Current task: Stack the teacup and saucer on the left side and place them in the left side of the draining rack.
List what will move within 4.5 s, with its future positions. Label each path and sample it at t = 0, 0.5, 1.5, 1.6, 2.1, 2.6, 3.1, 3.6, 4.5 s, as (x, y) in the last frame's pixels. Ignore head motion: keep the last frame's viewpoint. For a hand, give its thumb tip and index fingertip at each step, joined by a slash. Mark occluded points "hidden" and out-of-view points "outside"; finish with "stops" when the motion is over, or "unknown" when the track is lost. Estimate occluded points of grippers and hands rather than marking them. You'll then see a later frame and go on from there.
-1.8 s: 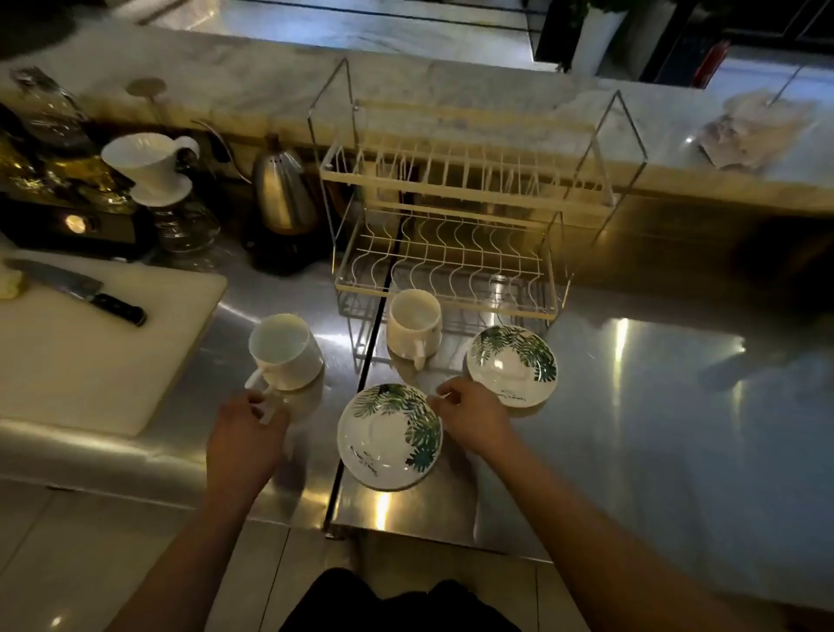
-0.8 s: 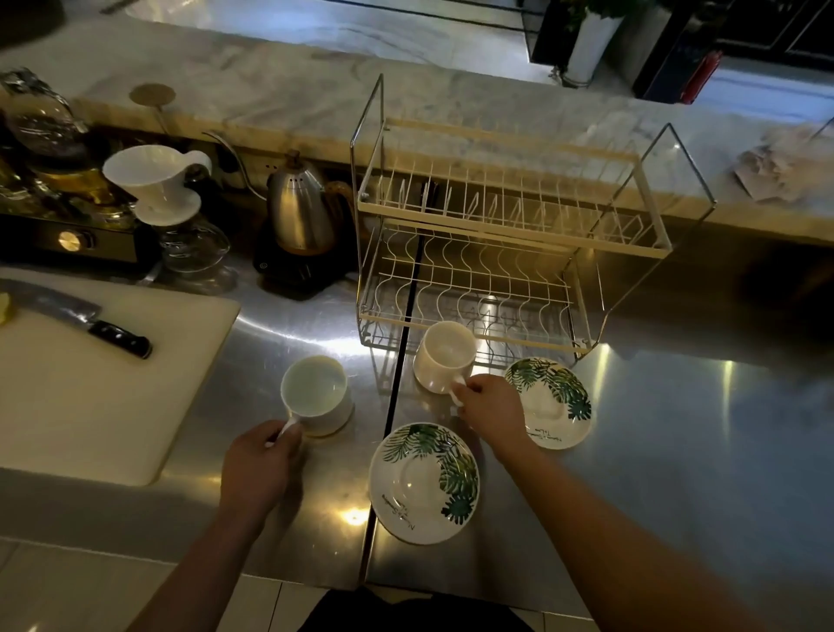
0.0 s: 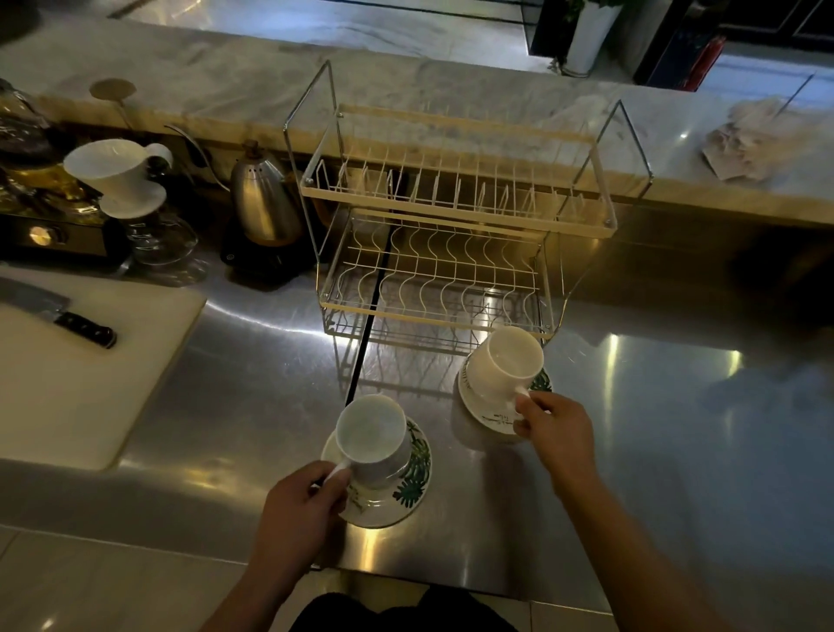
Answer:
wide white teacup: (373, 439) (373, 441) (363, 451) (363, 451) (359, 449) (361, 446) (362, 444) (357, 384) (394, 260)
leaf-patterned saucer: (378, 469) (378, 469) (378, 469) (378, 469) (378, 469) (378, 469) (376, 465) (368, 408) (401, 280)
left hand: (344, 472)/(352, 491) (341, 473)/(353, 487) (337, 487)/(345, 500) (337, 492)/(343, 494) (332, 506)/(331, 480) (309, 471)/(313, 466) (328, 471)/(334, 478) (318, 416)/(331, 415) (366, 280)/(370, 275)
right hand: (520, 397)/(510, 405) (525, 393)/(519, 409) (528, 398)/(524, 412) (530, 399)/(524, 410) (529, 406)/(537, 393) (421, 460)/(425, 463) (428, 465)/(418, 471) (427, 402)/(415, 401) (445, 288)/(437, 281)

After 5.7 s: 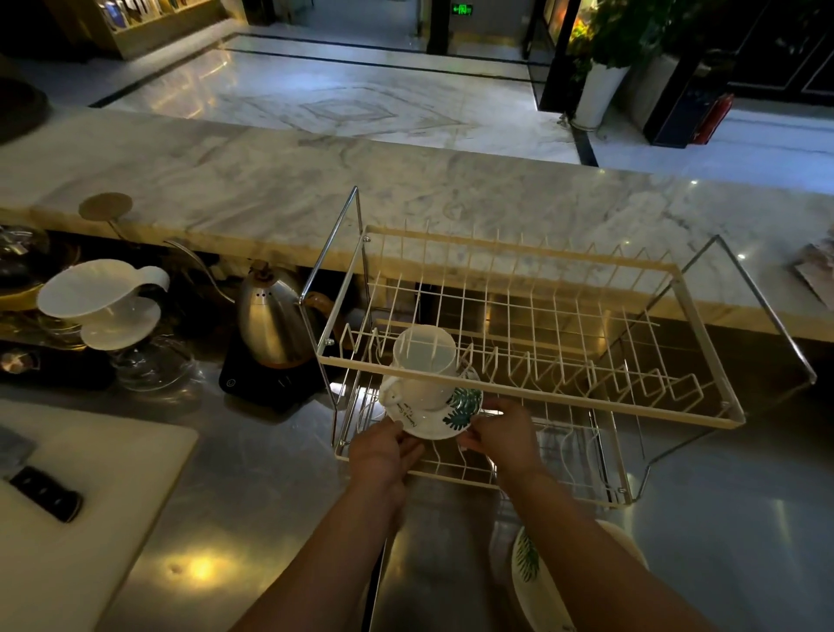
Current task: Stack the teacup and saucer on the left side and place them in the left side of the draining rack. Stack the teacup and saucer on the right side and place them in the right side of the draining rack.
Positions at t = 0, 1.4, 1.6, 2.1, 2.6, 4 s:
wide white teacup: (425, 365) (410, 347) stops
narrow cream-white teacup: (601, 586) (601, 586) (601, 586) (601, 586) (601, 586) (542, 479)
leaf-patterned saucer: (433, 395) (418, 378) stops
leaf-patterned saucer: (573, 582) (573, 582) (573, 582) (573, 582) (573, 582) (524, 509)
left hand: (406, 421)/(407, 417) (392, 408)/(389, 401) (396, 409)/(395, 398) (485, 548)/(491, 537) (526, 559)/(522, 555) (463, 505)/(471, 502)
right hand: (471, 422)/(469, 407) (451, 408)/(449, 400) (452, 411)/(447, 405) (602, 507)/(596, 491) (640, 629)/outside (585, 521)/(579, 510)

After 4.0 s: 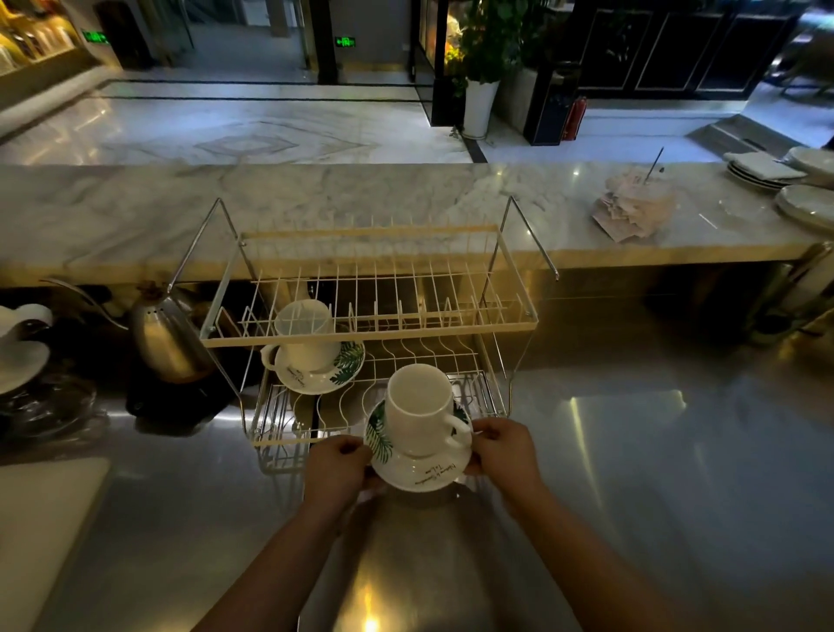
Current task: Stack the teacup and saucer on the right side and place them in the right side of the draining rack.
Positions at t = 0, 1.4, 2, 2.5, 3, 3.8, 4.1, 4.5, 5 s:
narrow cream-white teacup: (420, 409) (420, 345) (426, 336) (424, 334) (425, 332) (440, 333) stops
leaf-patterned saucer: (418, 442) (423, 371) (427, 362) (426, 361) (428, 362) stops
left hand: (367, 453)/(374, 449) (393, 397)/(396, 389) (393, 383)/(392, 379) (405, 387)/(401, 382) (405, 379)/(399, 374) (401, 379)/(404, 368) (401, 377)/(400, 369) (401, 376)/(401, 368) (403, 380)/(406, 374)
right hand: (467, 438)/(461, 431) (456, 387)/(455, 375) (456, 381)/(453, 366) (460, 351)/(467, 341) (453, 344)/(452, 351) (460, 357)/(458, 360) (450, 360)/(449, 364) (443, 362)/(444, 365) (441, 363)/(441, 369)

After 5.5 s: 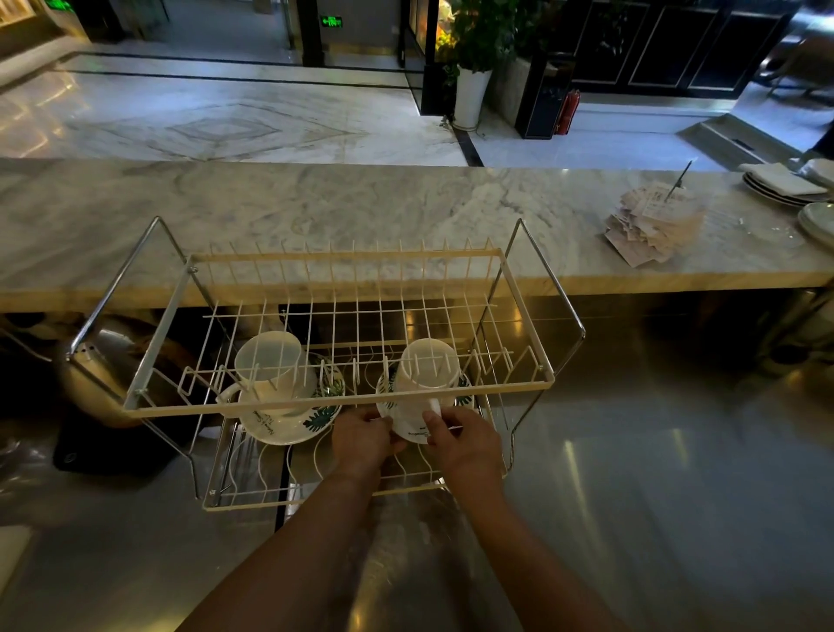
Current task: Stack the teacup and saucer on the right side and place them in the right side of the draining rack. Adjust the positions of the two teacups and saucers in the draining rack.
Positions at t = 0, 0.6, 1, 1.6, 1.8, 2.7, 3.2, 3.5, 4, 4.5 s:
wide white teacup: (275, 370) (275, 370) (275, 370) (273, 368) (273, 367) (293, 364) (305, 375) (309, 378) (303, 393) (303, 392)
leaf-patterned saucer: (292, 399) (292, 399) (291, 400) (285, 404) (283, 404) (293, 403) (309, 411) (309, 413) stops
left hand: (387, 421)/(390, 413) (309, 462)/(313, 457) (265, 438)/(274, 446) (263, 464)/(276, 459) (268, 460)/(279, 455) (270, 434)/(278, 434) (280, 438)/(286, 443) (279, 447)/(280, 439) (279, 453)/(277, 449) (279, 454)/(280, 447)
right hand: (428, 411)/(431, 413) (407, 471)/(398, 473) (315, 428)/(309, 438) (234, 402)/(229, 400) (241, 406)/(235, 397) (287, 404)/(297, 388) (319, 402)/(318, 414) (326, 405)/(322, 424) (312, 431)/(314, 440) (300, 429)/(304, 441)

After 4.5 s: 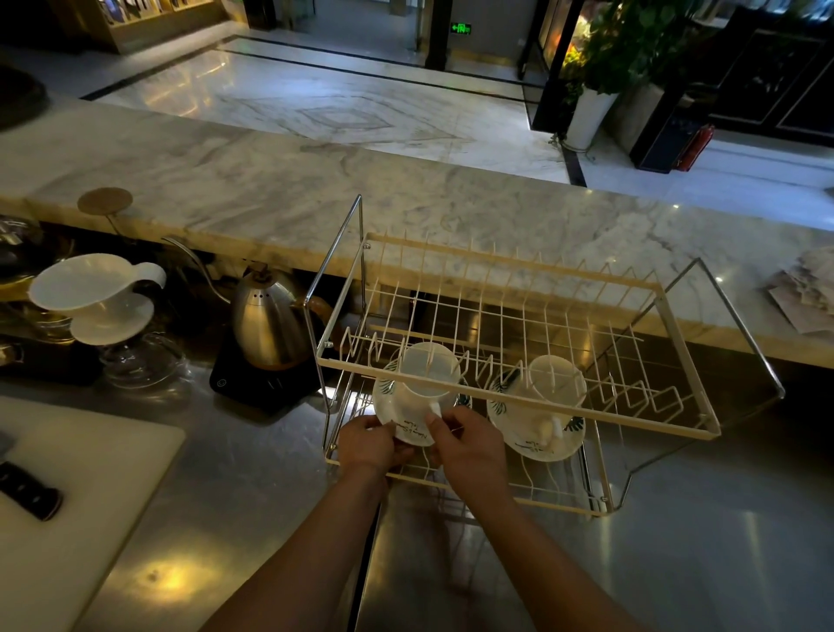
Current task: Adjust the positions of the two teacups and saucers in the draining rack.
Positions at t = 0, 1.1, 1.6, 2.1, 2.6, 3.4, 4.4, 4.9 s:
narrow cream-white teacup: (549, 392) (549, 392) (549, 392) (549, 392) (546, 394) (542, 405) (539, 404) (535, 402)
left hand: (392, 429)/(393, 423) (390, 428)/(392, 427) (389, 433)/(388, 426) (395, 435)/(388, 423) (395, 434)/(391, 423) (396, 429)/(394, 406) (400, 428)/(387, 398) (400, 427)/(386, 398)
right hand: (428, 412)/(427, 424) (428, 419)/(427, 421) (418, 422)/(418, 422) (539, 469)/(533, 470) (546, 457)/(547, 455) (549, 477)/(547, 468) (552, 474)/(551, 463) (546, 470)/(551, 458)

